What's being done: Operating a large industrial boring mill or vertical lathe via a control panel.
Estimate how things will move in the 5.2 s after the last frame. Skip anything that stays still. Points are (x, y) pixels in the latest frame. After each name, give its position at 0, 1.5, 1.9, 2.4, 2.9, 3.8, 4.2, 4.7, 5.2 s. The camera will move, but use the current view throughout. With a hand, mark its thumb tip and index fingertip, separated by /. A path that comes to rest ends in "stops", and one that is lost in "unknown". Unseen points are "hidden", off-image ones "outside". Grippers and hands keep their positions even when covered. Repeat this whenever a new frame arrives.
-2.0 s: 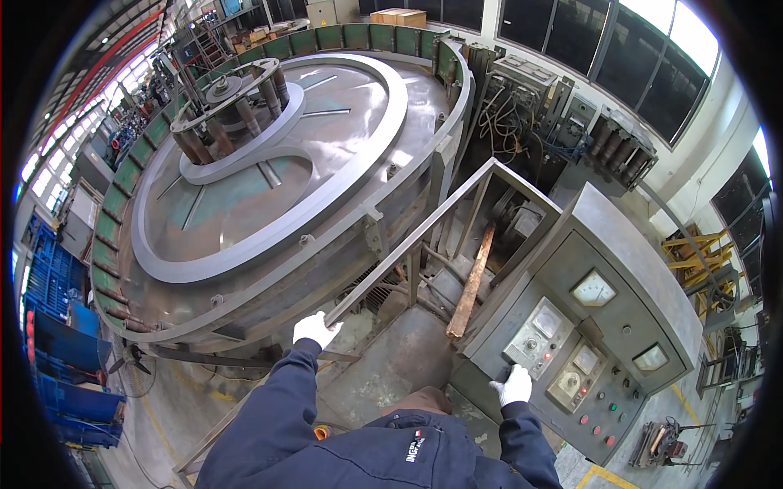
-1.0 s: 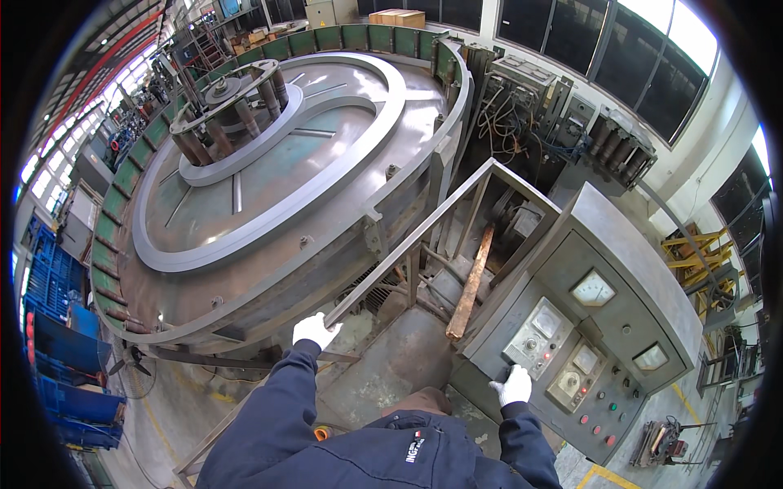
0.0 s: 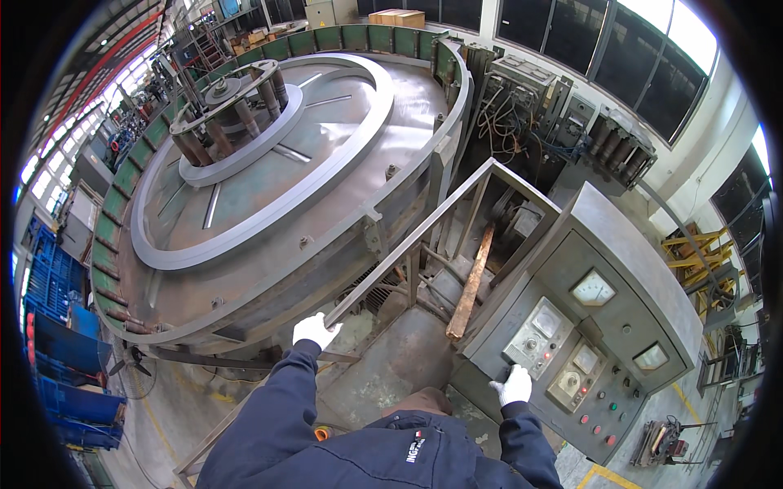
right hand: (491, 385)/(512, 372) (485, 379)/(502, 373) (483, 379)/(499, 365) (483, 378)/(498, 363) (483, 381)/(499, 366) (492, 386)/(513, 372) stops

